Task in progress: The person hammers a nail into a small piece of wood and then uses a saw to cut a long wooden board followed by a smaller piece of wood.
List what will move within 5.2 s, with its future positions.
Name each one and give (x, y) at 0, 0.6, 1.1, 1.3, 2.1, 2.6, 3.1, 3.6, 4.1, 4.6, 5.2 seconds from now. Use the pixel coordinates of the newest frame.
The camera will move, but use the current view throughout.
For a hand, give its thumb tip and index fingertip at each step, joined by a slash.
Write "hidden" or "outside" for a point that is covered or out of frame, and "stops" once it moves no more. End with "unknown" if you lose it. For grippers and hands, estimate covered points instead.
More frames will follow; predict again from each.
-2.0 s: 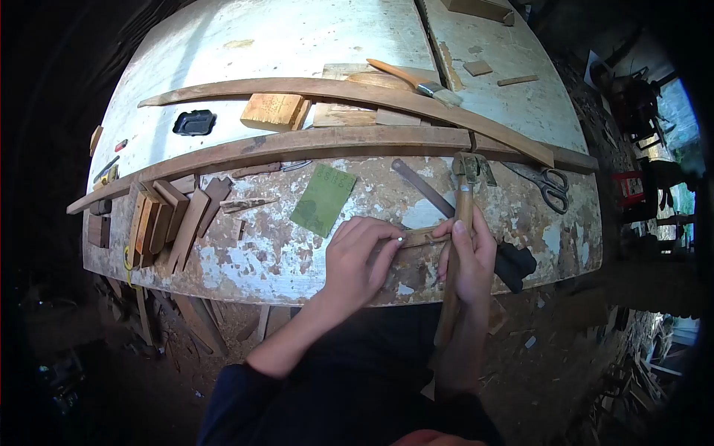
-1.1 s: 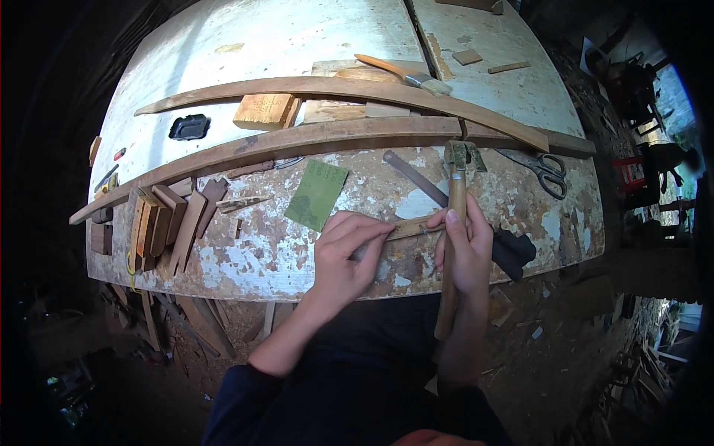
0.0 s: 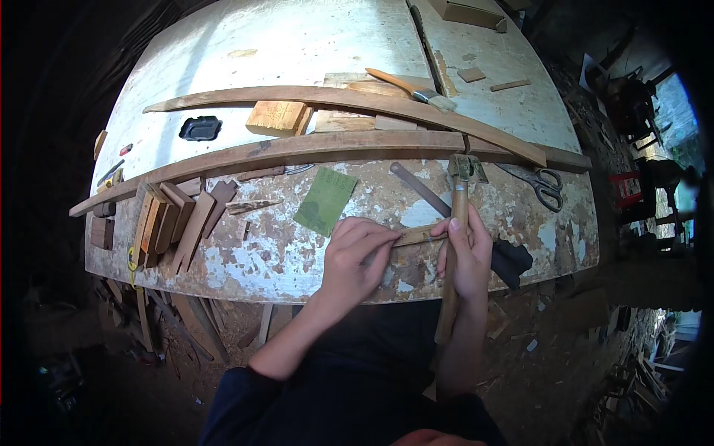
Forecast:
claw hammer with wooden handle: (457, 239) (461, 241) (437, 313) (425, 303) (434, 312) (421, 303) (457, 304) (462, 242) stops
short wooden strip: (415, 235) (414, 237) (405, 239) (403, 239) (400, 240) (400, 242) (406, 240) (414, 240) stops
left hand: (386, 241)/(396, 233) (389, 248)/(396, 237) (388, 249)/(388, 203) (388, 249)/(388, 204) (387, 250)/(387, 207) (388, 250)/(387, 207) (389, 248)/(393, 217) (397, 251)/(393, 242) (394, 253)/(388, 249) (386, 240)/(389, 232) (386, 242)/(394, 233)
right hand: (453, 219)/(454, 194) (461, 225)/(460, 197) (434, 329)/(423, 288) (422, 315)/(415, 275) (436, 340)/(423, 288) (426, 314)/(415, 273) (462, 311)/(450, 260) (459, 224)/(457, 201) stops

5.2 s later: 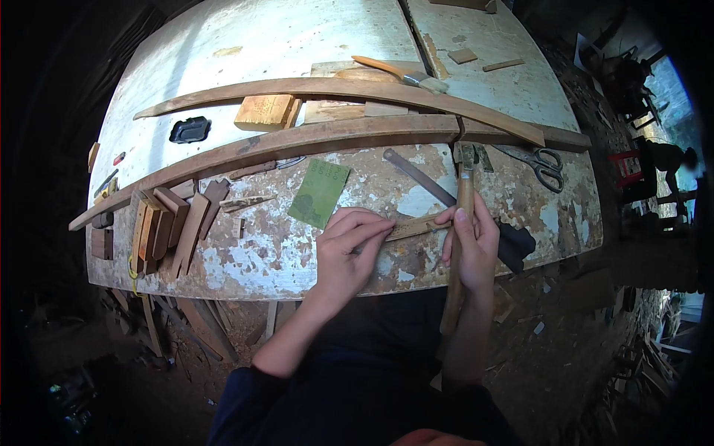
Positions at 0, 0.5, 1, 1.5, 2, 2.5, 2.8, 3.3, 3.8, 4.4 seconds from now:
claw hammer with wooden handle: (463, 229) (463, 227) (464, 228) (465, 229) (431, 289) (435, 297) (444, 304) (426, 292) (442, 306) (449, 315)
short wooden strip: (412, 227) (410, 228) (411, 228) (414, 227) (397, 231) stops
left hand: (383, 232)/(391, 222) (382, 232)/(390, 222) (383, 235)/(391, 224) (386, 235)/(382, 196) stops
right hand: (457, 209)/(459, 183) (459, 208)/(457, 184) (460, 208)/(458, 185) (461, 211)/(463, 182) (420, 302)/(419, 262) (437, 319)/(420, 270) (444, 324)/(419, 273) (429, 300)/(416, 263) (447, 335)/(427, 274) (443, 337)/(428, 275)

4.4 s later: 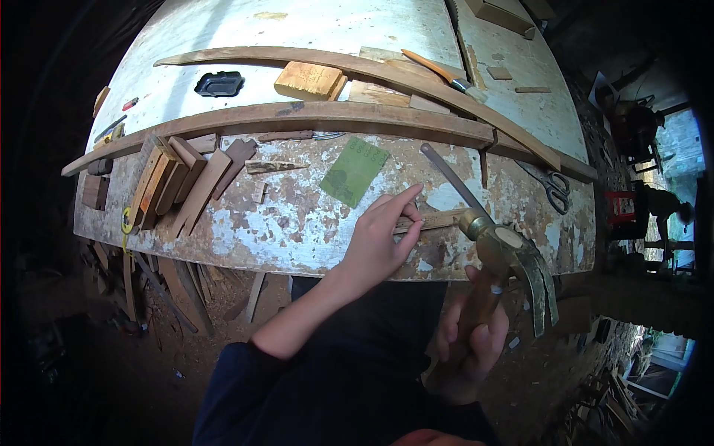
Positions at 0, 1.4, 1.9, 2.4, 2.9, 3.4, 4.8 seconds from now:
claw hammer with wooden handle: (483, 301) (459, 288) (501, 299) (549, 363) (523, 340) (469, 286) (463, 290)
short wooden strip: (433, 221) (414, 224) (422, 222) (423, 222) (420, 221) (416, 222) (415, 216)
left hand: (417, 223)/(423, 184) (403, 236)/(401, 188) (402, 235)/(401, 190) (403, 235)/(400, 186) (401, 235)/(398, 189) (402, 235)/(397, 188) (397, 233)/(393, 187)
right hand: (485, 318)/(461, 264) (469, 281)/(445, 257) (520, 315)/(490, 258) (553, 373)/(553, 290) (533, 351)/(524, 272) (482, 295)/(460, 254) (471, 299)/(454, 263)

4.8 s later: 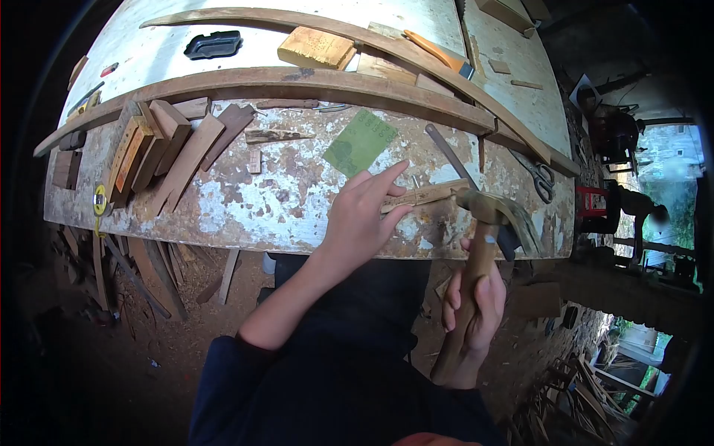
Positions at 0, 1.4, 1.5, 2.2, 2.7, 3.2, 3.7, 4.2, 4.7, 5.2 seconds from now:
claw hammer with wooden handle: (477, 268) (470, 212) (471, 211) (471, 210) (475, 210) (506, 284) (480, 280) (462, 250) (450, 252) (445, 250)
short wooden strip: (426, 195) (446, 201) (445, 200) (448, 200) (443, 199) (436, 193) (442, 160) (441, 179) (463, 192) (416, 207)
left hand: (405, 211)/(407, 165) (442, 188)/(432, 157) (444, 187)/(429, 156) (430, 176)/(442, 148) (435, 184)/(432, 152) (409, 207)/(411, 176) (462, 167)/(458, 120) (441, 180)/(445, 160) (463, 202)/(454, 169) (407, 258)/(419, 175)
right hand: (490, 276)/(465, 242) (466, 207)/(465, 180) (465, 207)/(464, 180) (466, 203)/(465, 182) (480, 202)/(466, 180) (526, 275)/(510, 256) (491, 268)/(473, 265) (457, 236)/(449, 246) (441, 234)/(433, 241) (436, 231)/(428, 230)

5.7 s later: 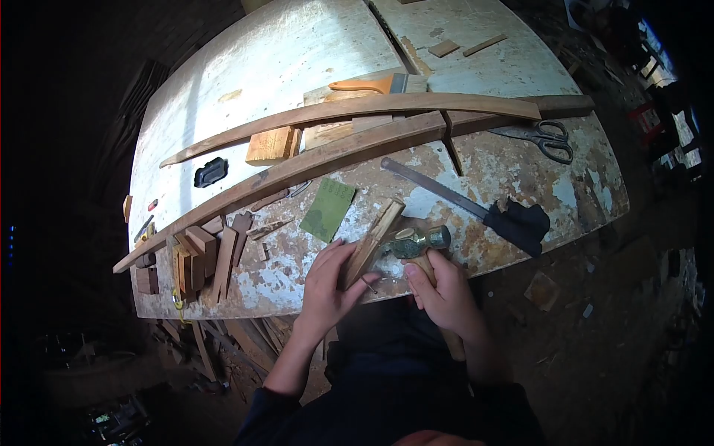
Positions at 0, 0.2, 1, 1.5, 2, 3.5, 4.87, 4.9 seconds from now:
claw hammer with wooden handle: (431, 279) (434, 279) (446, 259) (458, 245) (445, 228) (418, 224) (382, 226) (382, 225)
short wooden strip: (371, 243) (375, 245) (375, 239) (372, 233) (368, 229) (345, 192) (321, 193) (322, 191)
metal nail: (368, 287) (368, 287) (372, 273) (373, 263) (374, 254) hidden hidden hidden
left hand: (374, 277)/(357, 243) (379, 287)/(359, 237) (362, 271)/(364, 228) (362, 264)/(361, 221) (368, 259)/(360, 224) (338, 135)/(363, 151) (275, 139)/(305, 158) (275, 138)/(306, 157)
right hand: (407, 269)/(413, 268) (410, 269)/(417, 273) (414, 263)/(427, 248) (418, 253)/(430, 234) (413, 227)/(427, 221) (388, 229)/(398, 202) (354, 214)/(366, 198) (354, 215)/(366, 199)

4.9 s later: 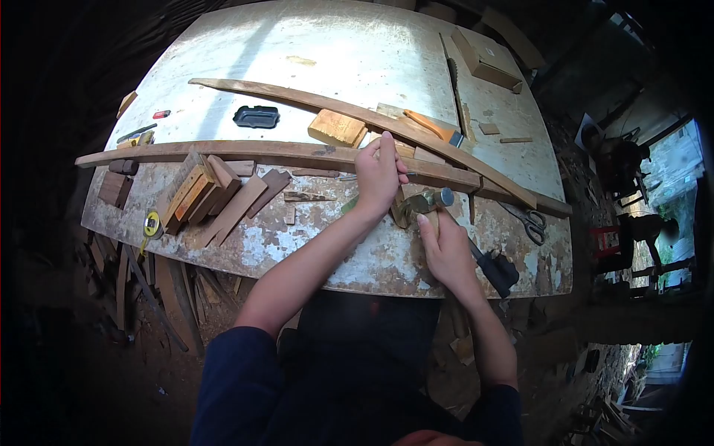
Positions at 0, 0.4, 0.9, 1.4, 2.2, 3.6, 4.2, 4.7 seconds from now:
claw hammer with wooden handle: (435, 234) (431, 250) (424, 269) (459, 268) (529, 261) (458, 251) stops
short wooden strip: (393, 190) (395, 193) (386, 198) (369, 228) (414, 239) (417, 228) stops
metal nail: hidden hidden (411, 175) (378, 186) hidden (437, 201) stops
green sandpaper sheet: (351, 205) (357, 205) (365, 204) (375, 204) (384, 198) (423, 180) stops
tapered wood splinter: (308, 196) (308, 196) (308, 196) (308, 196) (308, 196) (361, 176) (439, 173) (439, 173)
tiny wooden block: (290, 215) (290, 215) (290, 215) (290, 215) (290, 215) hidden (303, 224) (381, 242)
left hand: (387, 131)/(397, 159) (412, 136)/(412, 165) (414, 162)/(408, 173) (359, 184)/(355, 202) (396, 246)/(399, 220) (304, 199)/(303, 189) (311, 232)/(308, 218) (384, 246)/(383, 231)
right hand: (422, 219)/(426, 211) (417, 229)/(420, 229) (417, 237)/(405, 241) (483, 240)/(453, 233) (504, 257)/(504, 254) (447, 262)/(446, 259) stops

